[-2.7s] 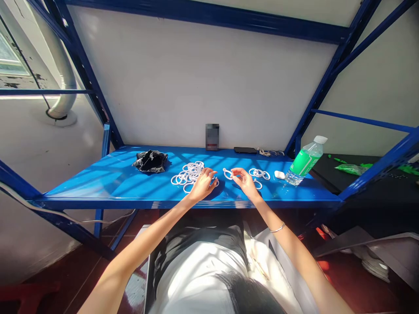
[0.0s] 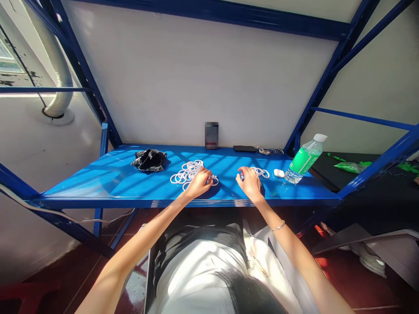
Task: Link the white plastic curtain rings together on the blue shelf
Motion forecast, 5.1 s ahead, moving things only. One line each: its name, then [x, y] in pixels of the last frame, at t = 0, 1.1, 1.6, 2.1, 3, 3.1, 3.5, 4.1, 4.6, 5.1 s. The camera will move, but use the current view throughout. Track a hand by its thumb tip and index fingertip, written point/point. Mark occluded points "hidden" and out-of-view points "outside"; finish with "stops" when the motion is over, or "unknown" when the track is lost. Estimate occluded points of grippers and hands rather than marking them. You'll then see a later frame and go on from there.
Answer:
white plastic curtain ring: [242, 177] [222, 184] [221, 183] [220, 183] [210, 174] [210, 174] hidden hidden hidden hidden
white plastic curtain ring: [256, 183] [256, 183] [256, 183] [256, 183] [248, 176] [248, 176] [226, 180] [222, 182] [222, 185] [222, 188]
left hand: [213, 178]/[213, 180] [225, 182]/[224, 190] [222, 183]/[215, 190] [219, 181]/[211, 186] [209, 174]/[210, 176] [209, 174]/[210, 173] [222, 179]/[222, 180] [225, 181]/[223, 187] [225, 184]/[224, 189] [227, 191]/[223, 195]
right hand: [239, 175]/[237, 172] [225, 181]/[222, 175] [224, 183]/[221, 179] [227, 181]/[225, 180] [249, 179]/[247, 175] [248, 179]/[244, 175] [228, 180]/[226, 173] [225, 182]/[222, 177] [222, 183]/[224, 184] [223, 185]/[227, 191]

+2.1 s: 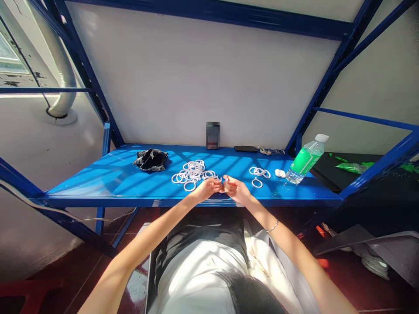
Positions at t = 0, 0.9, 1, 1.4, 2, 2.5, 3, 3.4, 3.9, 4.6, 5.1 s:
white plastic curtain ring: [221, 182] [211, 174] [211, 174] hidden hidden hidden hidden hidden hidden hidden hidden
white plastic curtain ring: [257, 183] [249, 176] [249, 176] [227, 180] [223, 182] [223, 184] [223, 187] [223, 187] [222, 184] [213, 175] hidden
left hand: [220, 181]/[212, 185] [210, 174]/[211, 176] [210, 174]/[211, 173] [223, 179]/[223, 180] [225, 181]/[224, 186] [226, 184]/[224, 189] [228, 190]/[224, 195] [228, 191]/[227, 195] [226, 185]/[221, 190] [212, 175]/[214, 175] [216, 178]/[217, 177]
right hand: [228, 181]/[226, 180] [250, 179]/[247, 175] [249, 179]/[245, 175] [229, 179]/[227, 173] [226, 181]/[223, 177] [223, 183]/[225, 184] [224, 185]/[228, 191] [225, 185]/[229, 191] [226, 183]/[225, 188] [249, 176]/[247, 173] [236, 178]/[234, 180]

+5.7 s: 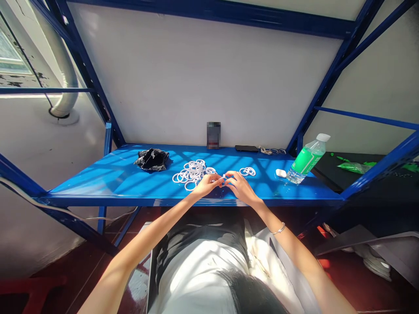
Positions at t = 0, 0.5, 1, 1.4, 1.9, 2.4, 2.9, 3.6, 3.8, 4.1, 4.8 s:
white plastic curtain ring: hidden hidden hidden hidden hidden [246, 172] [223, 180] [226, 182] stops
left hand: [226, 178]/[224, 185] [226, 180]/[223, 187] [225, 184]/[218, 191] [223, 185]/[213, 189] [222, 177]/[223, 182] [215, 178]/[219, 177] [223, 183]/[225, 179] [230, 184]/[229, 187] [229, 186]/[227, 188] [229, 187]/[228, 192] [230, 187]/[231, 194]
right hand: [226, 184]/[224, 186] [228, 182]/[229, 185] [226, 180]/[230, 187] [228, 179]/[232, 185] [241, 176]/[240, 170] [248, 175]/[243, 170] [228, 183]/[224, 177] [227, 181]/[228, 183] [227, 181]/[229, 186] [227, 179]/[230, 190] [226, 182]/[230, 193]

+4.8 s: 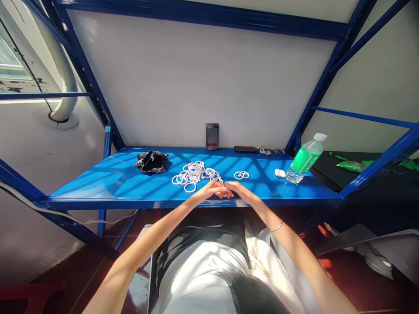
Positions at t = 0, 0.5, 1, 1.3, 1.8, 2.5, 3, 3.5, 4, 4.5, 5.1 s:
white plastic curtain ring: [225, 185] [225, 182] [215, 175] hidden hidden hidden hidden hidden hidden hidden hidden
white plastic curtain ring: [239, 174] [239, 174] [236, 174] [233, 176] [227, 180] [226, 186] [226, 186] [225, 182] hidden hidden hidden
white plastic curtain ring: [244, 174] [244, 174] [244, 174] [244, 174] [244, 174] [244, 174] [244, 174] [244, 174] [237, 177] [223, 181] [224, 187]
left hand: [229, 188]/[230, 195] [225, 180]/[221, 188] [214, 177]/[216, 177] [215, 179]/[217, 176] [224, 184]/[225, 181] [228, 187]/[225, 195] [227, 184]/[225, 196] [225, 182]/[221, 190] [218, 179]/[218, 181] [222, 184]/[225, 179] [227, 188]/[224, 196]
right hand: [225, 183]/[229, 194] [229, 180]/[226, 183] [241, 178]/[240, 174] [239, 177]/[238, 178] [231, 181]/[230, 184] [226, 184]/[231, 190] [226, 182]/[232, 192] [227, 181]/[224, 184] [237, 181]/[235, 179] [227, 184]/[226, 186] [225, 185]/[227, 191]

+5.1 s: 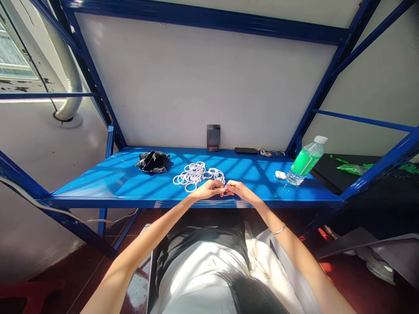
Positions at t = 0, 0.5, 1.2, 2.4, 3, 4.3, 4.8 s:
white plastic curtain ring: [226, 187] [226, 184] [221, 176] hidden hidden hidden hidden
pile of white curtain rings: [195, 174] [195, 174] [195, 174] [232, 171] [238, 173] [245, 175] [245, 175]
white plastic curtain ring: hidden hidden hidden hidden [232, 183] [212, 186] [212, 187]
left hand: [228, 189]/[224, 196] [228, 185]/[219, 197] [220, 181]/[222, 172] [237, 174]/[235, 163] [231, 191]/[231, 188] [216, 196]/[215, 183] [216, 194]/[214, 182]
right hand: [226, 186]/[227, 192] [228, 184]/[233, 192] [229, 180]/[227, 171] [238, 180]/[239, 174] [249, 176]/[248, 173] [218, 187]/[216, 185] [218, 187]/[216, 186]

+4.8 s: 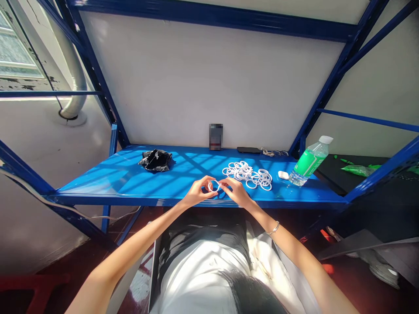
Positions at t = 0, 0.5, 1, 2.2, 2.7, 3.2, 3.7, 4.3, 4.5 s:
white plastic curtain ring: [214, 186] [214, 189] [214, 190] [192, 175] stops
white plastic curtain ring: hidden hidden hidden hidden [215, 177] [214, 181] [215, 184] [214, 187] [214, 188]
left hand: [219, 193]/[217, 181] [220, 197]/[215, 187] [219, 198]/[214, 189] [195, 178]/[193, 168] [207, 186]/[214, 178] [212, 187]/[213, 190] [213, 186]/[216, 193] [218, 195]/[217, 182] [218, 196]/[217, 184]
right hand: [220, 186]/[218, 185] [220, 188]/[221, 190] [220, 189]/[222, 192] [227, 181]/[224, 177] [221, 191]/[212, 187] [222, 189]/[217, 185] [221, 187]/[219, 185] [221, 188]/[219, 188] [222, 188]/[220, 189]

